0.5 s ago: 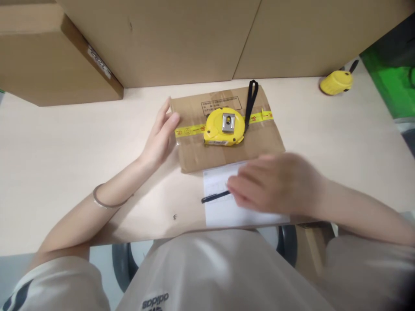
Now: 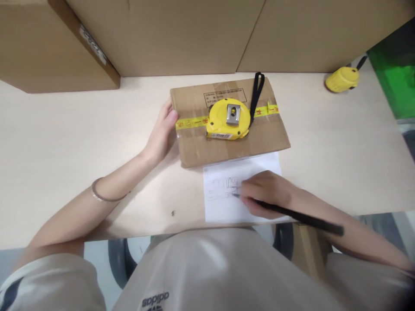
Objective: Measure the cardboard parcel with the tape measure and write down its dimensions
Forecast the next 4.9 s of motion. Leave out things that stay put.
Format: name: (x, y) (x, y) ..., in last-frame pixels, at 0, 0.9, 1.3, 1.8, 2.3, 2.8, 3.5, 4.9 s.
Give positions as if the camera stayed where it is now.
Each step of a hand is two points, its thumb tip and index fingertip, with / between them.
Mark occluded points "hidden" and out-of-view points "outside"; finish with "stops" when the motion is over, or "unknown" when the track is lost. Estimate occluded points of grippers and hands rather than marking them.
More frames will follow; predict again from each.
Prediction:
black pen: (289, 213) (264, 196) (265, 196) (265, 196) (265, 185) (260, 186) (259, 190) (219, 189)
left hand: (173, 114)/(187, 102) (171, 115)/(183, 103) (169, 116)/(182, 103) (174, 123)/(184, 101) (176, 122)/(182, 103) (177, 121)/(182, 101) (177, 122)/(183, 102) (181, 121)/(181, 88)
right hand: (242, 193)/(247, 201) (232, 197)/(236, 199) (231, 198)/(236, 200) (233, 197)/(236, 200) (225, 187)/(231, 188) (221, 189)/(228, 191) (222, 190)/(229, 195) (250, 188)/(248, 189)

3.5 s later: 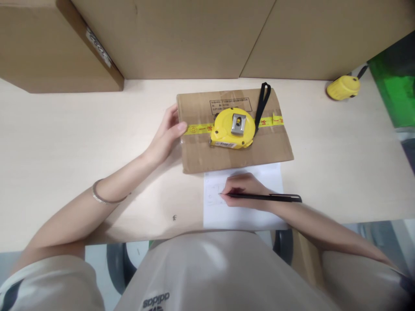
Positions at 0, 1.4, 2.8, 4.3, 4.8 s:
yellow tape measure with black strap: (233, 129) (233, 129) (320, 102) hidden (254, 55)
black pen: (261, 197) (222, 195) (238, 185) stops
left hand: (181, 127)/(188, 107) (185, 126)/(187, 94) (181, 121)/(191, 110) (240, 191)/(259, 158) (238, 188)/(257, 160)
right hand: (224, 195)/(231, 201) (253, 195)/(251, 196) (310, 126)/(305, 98) unknown

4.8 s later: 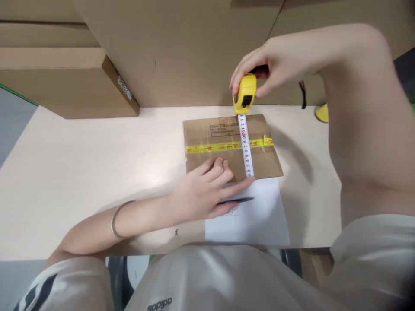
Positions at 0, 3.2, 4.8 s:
brown cardboard parcel with yellow tape: (232, 147) (236, 160) hidden
yellow tape measure with black strap: (245, 93) (257, 114) (226, 156)
black pen: (236, 200) (236, 200) (286, 230)
left hand: (236, 204)/(252, 178) (183, 134)/(196, 126) unknown
right hand: (253, 97)/(234, 96) (238, 127)/(226, 113) (260, 215)/(243, 218)

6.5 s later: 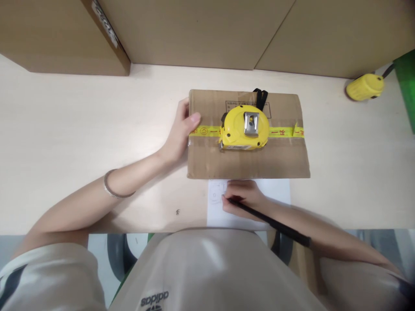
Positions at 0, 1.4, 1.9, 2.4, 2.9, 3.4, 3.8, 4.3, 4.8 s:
brown cardboard parcel with yellow tape: (248, 135) (247, 136) (248, 137) (249, 140) (246, 149) (245, 141) stops
yellow tape measure with black strap: (245, 129) (245, 129) (245, 129) (245, 132) (210, 112) (343, 131) (280, 109) (315, 182) (288, 108)
black pen: (267, 219) (313, 227) (251, 189) (261, 197) stops
left hand: (200, 111)/(202, 102) (197, 113)/(203, 105) (197, 113)/(193, 86) (179, 100)/(204, 107) (178, 99)/(202, 105) (192, 121)/(198, 110) (190, 119)/(198, 111) (227, 179)/(247, 168) (244, 208)/(271, 180)
right hand: (224, 196)/(235, 205) (261, 208)/(262, 214) (279, 200)/(277, 200) (239, 154)/(234, 108) (208, 131)/(204, 107) (334, 145)/(338, 130) (278, 125)/(272, 112) (302, 178)/(291, 176) (289, 66)/(281, 81)

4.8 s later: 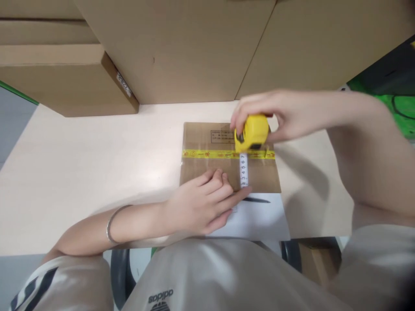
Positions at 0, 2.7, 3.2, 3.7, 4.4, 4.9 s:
brown cardboard parcel with yellow tape: (229, 157) (240, 146) (242, 151) (225, 147) stops
yellow tape measure with black strap: (252, 132) (343, 121) (225, 115) (225, 125) (225, 134) (225, 134)
black pen: (254, 200) (254, 200) (254, 200) (254, 200) (241, 201) (263, 216)
left hand: (232, 213)/(249, 187) (190, 181)/(186, 134) (192, 182)/(176, 124) (182, 135)/(181, 122) (185, 141)/(189, 119) (187, 143)/(191, 122)
right hand: (244, 108)/(245, 115) (331, 145)/(325, 124) (222, 135)/(238, 119) unknown

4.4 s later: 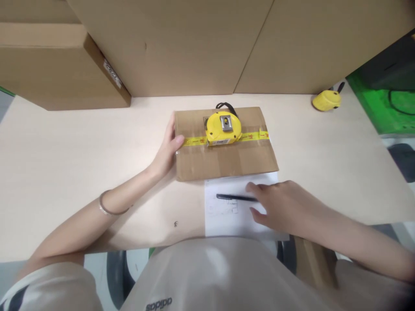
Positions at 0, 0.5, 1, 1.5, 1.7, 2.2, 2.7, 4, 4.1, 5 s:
black pen: (240, 198) (262, 213) (267, 212) (261, 205) (260, 205) (261, 206) (262, 208) (260, 207) (260, 207) (272, 203)
right hand: (255, 201)/(254, 196) (236, 213)/(235, 209) (228, 204)/(233, 204) (225, 200)/(231, 204) (226, 199)/(230, 204) (225, 199)/(231, 204) (227, 199)/(232, 205) (225, 200)/(231, 207) (226, 201)/(231, 207) (232, 205)/(245, 210)

